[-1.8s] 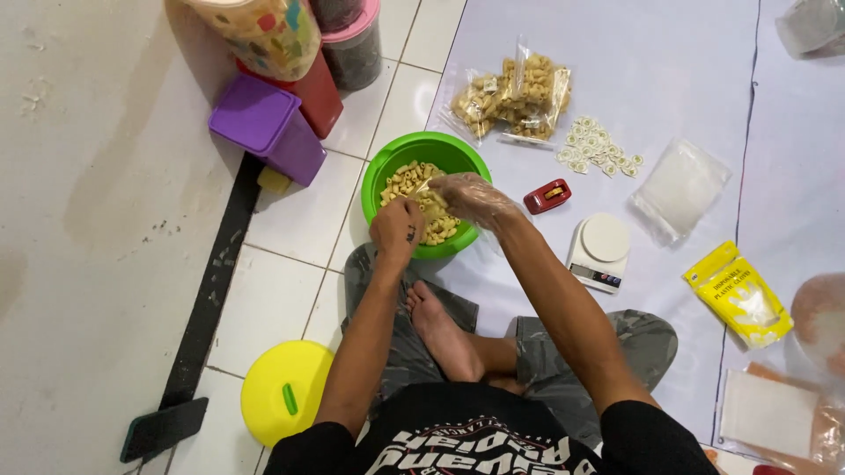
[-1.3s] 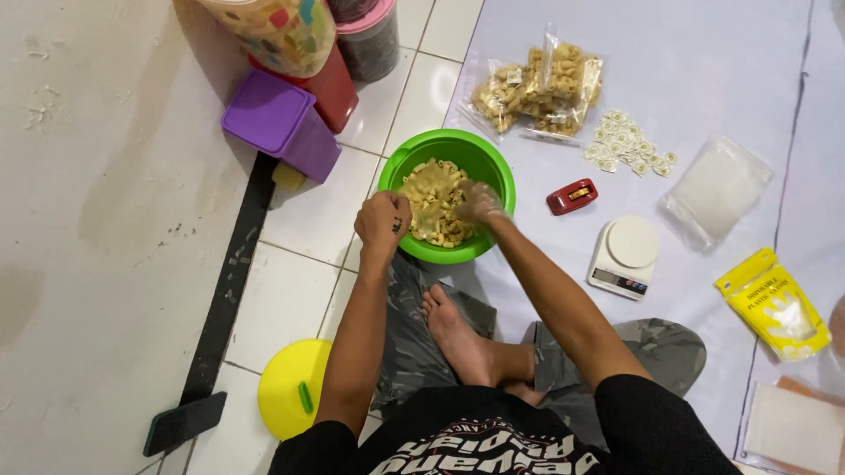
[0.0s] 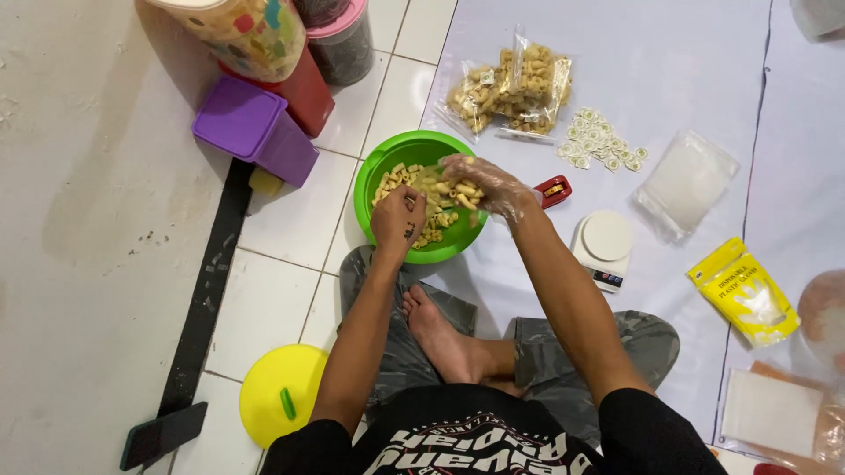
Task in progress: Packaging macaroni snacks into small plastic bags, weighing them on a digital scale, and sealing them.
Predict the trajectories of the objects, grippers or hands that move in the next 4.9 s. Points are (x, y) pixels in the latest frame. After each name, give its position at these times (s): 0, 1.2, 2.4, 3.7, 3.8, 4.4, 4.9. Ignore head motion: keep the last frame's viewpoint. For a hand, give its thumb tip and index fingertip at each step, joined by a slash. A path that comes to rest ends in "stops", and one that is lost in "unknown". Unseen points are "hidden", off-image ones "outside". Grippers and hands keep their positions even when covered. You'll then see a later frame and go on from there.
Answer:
small clear plastic bag of macaroni snacks: (434, 194) (397, 198) (417, 196) (411, 194) (411, 194) (410, 208) (419, 202)
left hand: (416, 195)/(416, 203) (362, 184)/(366, 195) (386, 188)/(388, 192) (377, 184)/(378, 189) (377, 186)/(380, 193) (389, 189)/(370, 170) (391, 187)/(389, 177)
right hand: (441, 174)/(442, 163) (444, 171)/(436, 163) (426, 184)/(422, 177) (433, 203)/(431, 199) (424, 191)/(414, 181) (422, 203)/(429, 201) (431, 201)/(428, 192)

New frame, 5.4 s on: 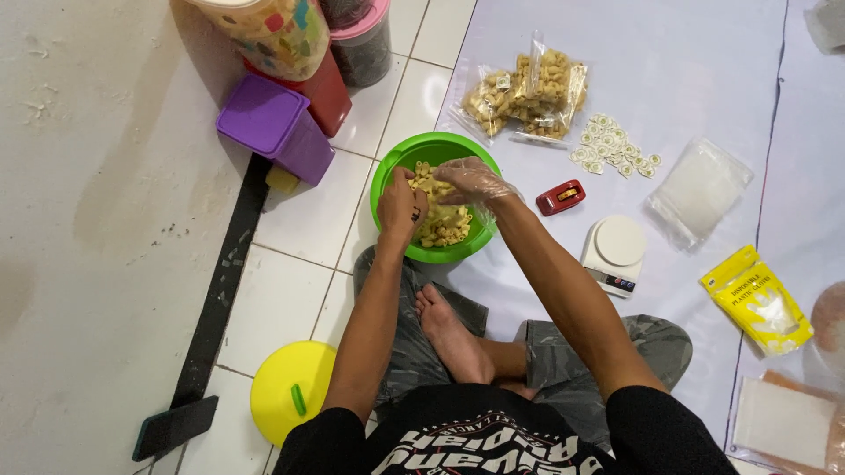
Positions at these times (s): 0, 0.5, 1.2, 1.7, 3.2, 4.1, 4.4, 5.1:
small clear plastic bag of macaroni snacks: (437, 203) (420, 205) (421, 204) (430, 201) (432, 200) (471, 210) (534, 212) (611, 236)
left hand: (411, 188)/(409, 177) (394, 185)/(393, 189) (393, 187)/(394, 190) (403, 188)/(403, 190) (411, 192)/(409, 194) (450, 188)/(448, 178) (487, 215)/(479, 219) (590, 207)/(583, 202)
right hand: (432, 174)/(438, 173) (474, 162)/(465, 158) (443, 226)/(442, 224) (441, 174)/(442, 163) (437, 186)/(447, 155) (487, 188)/(485, 189) (572, 193)/(575, 194) (679, 246)/(675, 247)

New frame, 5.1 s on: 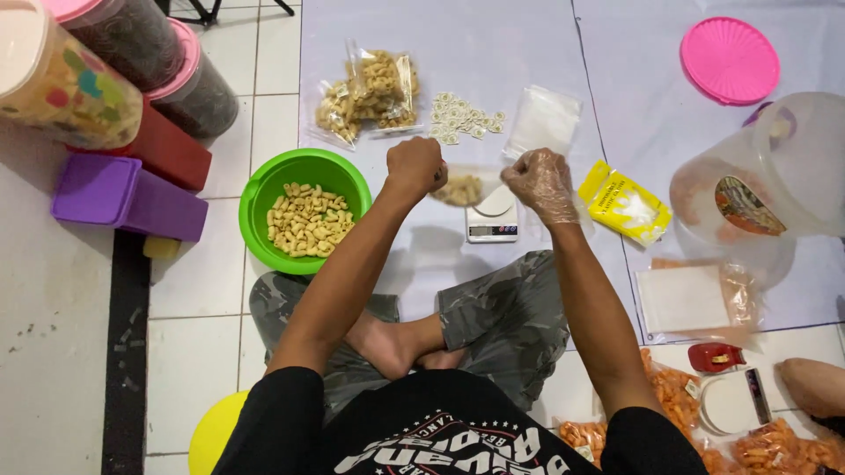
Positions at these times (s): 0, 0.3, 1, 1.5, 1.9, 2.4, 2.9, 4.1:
small clear plastic bag of macaroni snacks: (465, 187) (490, 169) (502, 177) (488, 192) (488, 192) (491, 196) (490, 213) (473, 190)
left hand: (431, 168)/(426, 167) (459, 156)/(452, 161) (486, 163)/(476, 173) (480, 209)/(468, 213) (474, 213)/(468, 217) (482, 227)/(463, 220) (473, 260)/(453, 244) (452, 164)/(453, 181)
right hand: (511, 173)/(513, 175) (536, 159)/(536, 160) (544, 166)/(546, 166) (524, 205)/(528, 204) (526, 199)/(531, 205) (509, 228)/(528, 207) (513, 241)/(520, 233) (500, 235)/(512, 220)

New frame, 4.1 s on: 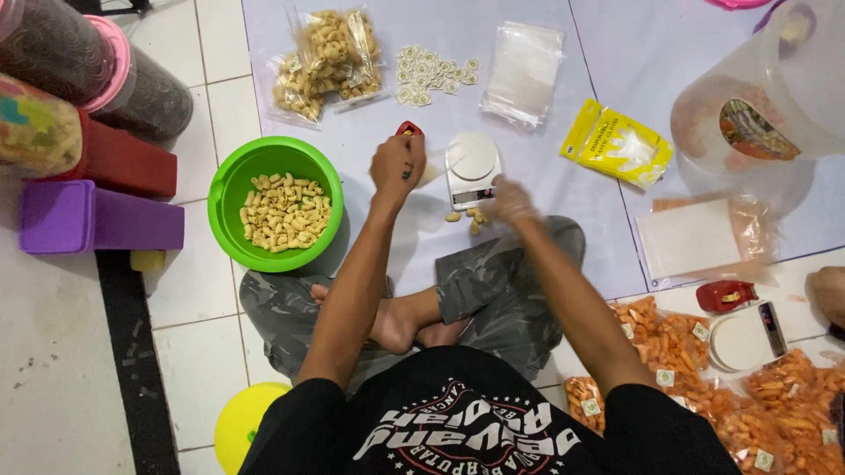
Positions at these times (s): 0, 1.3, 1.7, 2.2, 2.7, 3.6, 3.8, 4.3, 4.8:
small clear plastic bag of macaroni snacks: (442, 165) (257, 242) (136, 300) (223, 251) (251, 231) (263, 222) (262, 222) (277, 218) (271, 218)
left hand: (413, 141)/(419, 159) (206, 241)/(220, 266) (87, 295)/(98, 330) (187, 249)/(198, 271) (217, 235)/(223, 254) (232, 223)/(231, 228) (230, 215)/(233, 208) (241, 209)/(242, 204) (230, 211)/(240, 207)
right hand: (483, 204)/(495, 186) (361, 180)/(362, 174) (285, 229)/(283, 226) (292, 259)/(287, 246) (266, 198)/(267, 190) (271, 211)/(269, 209) (256, 211)/(255, 208) (256, 209)/(270, 205) (264, 203)/(253, 202)

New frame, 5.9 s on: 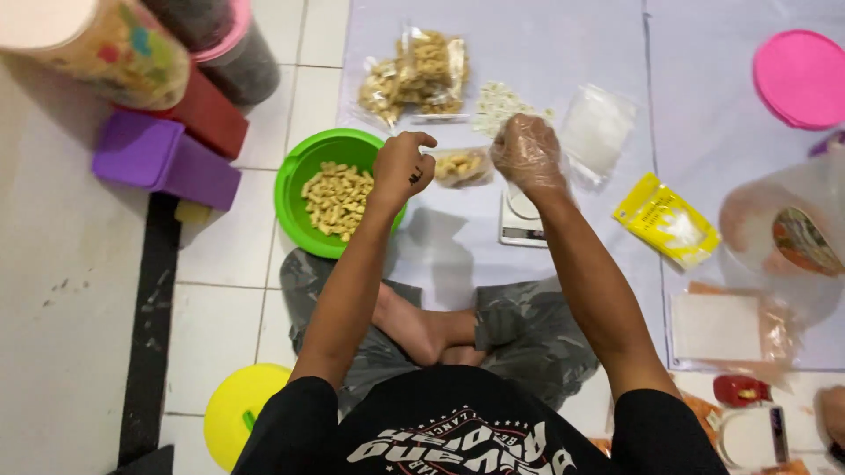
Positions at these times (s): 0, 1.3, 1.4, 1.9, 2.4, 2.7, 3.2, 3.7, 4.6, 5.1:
small clear plastic bag of macaroni snacks: (461, 166) (535, 201) (535, 201) (535, 201) (537, 194) (555, 180) (557, 190) (393, 200) (341, 226) (341, 234)
left hand: (424, 158)/(433, 147) (514, 242)/(502, 210) (508, 244)/(495, 212) (502, 255)/(487, 224) (513, 213)/(506, 223) (532, 165)/(525, 179) (487, 238)/(496, 202) (397, 227)/(402, 211) (345, 208)/(333, 217) (307, 217)/(340, 216)
right hand: (501, 145)/(502, 148) (542, 247)/(561, 224) (546, 250)/(565, 224) (553, 252)/(570, 228) (567, 222)/(566, 228) (594, 180)/(594, 188) (572, 163)/(562, 170) (415, 200)/(414, 152) (353, 214)/(358, 216) (352, 213)/(359, 214)

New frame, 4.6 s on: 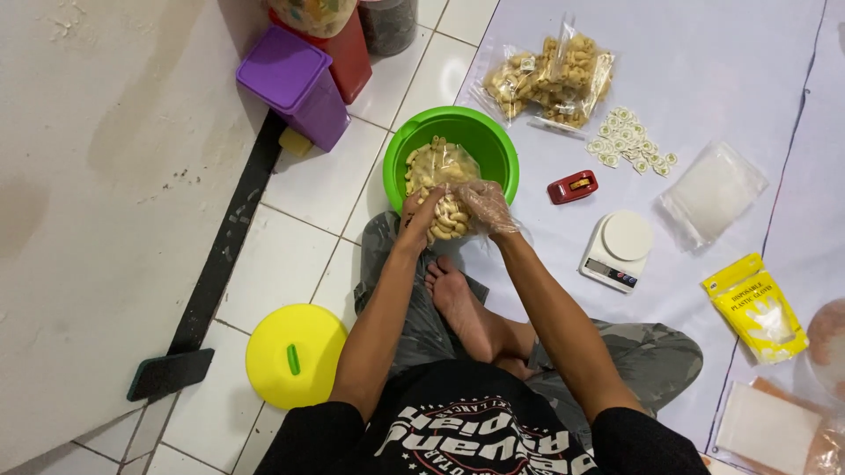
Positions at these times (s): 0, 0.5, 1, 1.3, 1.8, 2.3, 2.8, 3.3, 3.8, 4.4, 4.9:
small clear plastic bag of macaroni snacks: (445, 198) (446, 205) (476, 203) (582, 190) (674, 225) (667, 220) (670, 221) (663, 229) (663, 229) (663, 229) (603, 259)
left hand: (454, 181)/(430, 186) (417, 178)/(443, 188) (453, 171)/(462, 171) (551, 168)/(550, 165) (634, 199)/(640, 201) (623, 215)/(626, 194) (616, 217)/(621, 192) (597, 220)/(601, 189) (511, 257)/(505, 243) (519, 286)/(521, 268) (559, 284)/(540, 267)
right hand: (453, 190)/(454, 193) (453, 189)/(454, 191) (495, 173)/(492, 170) (596, 188)/(596, 186) (671, 223)/(672, 219) (661, 229)/(673, 215) (660, 233)/(679, 217) (681, 220)/(711, 209) (467, 169)/(464, 159) (481, 164)/(481, 154) (670, 252)/(669, 250)

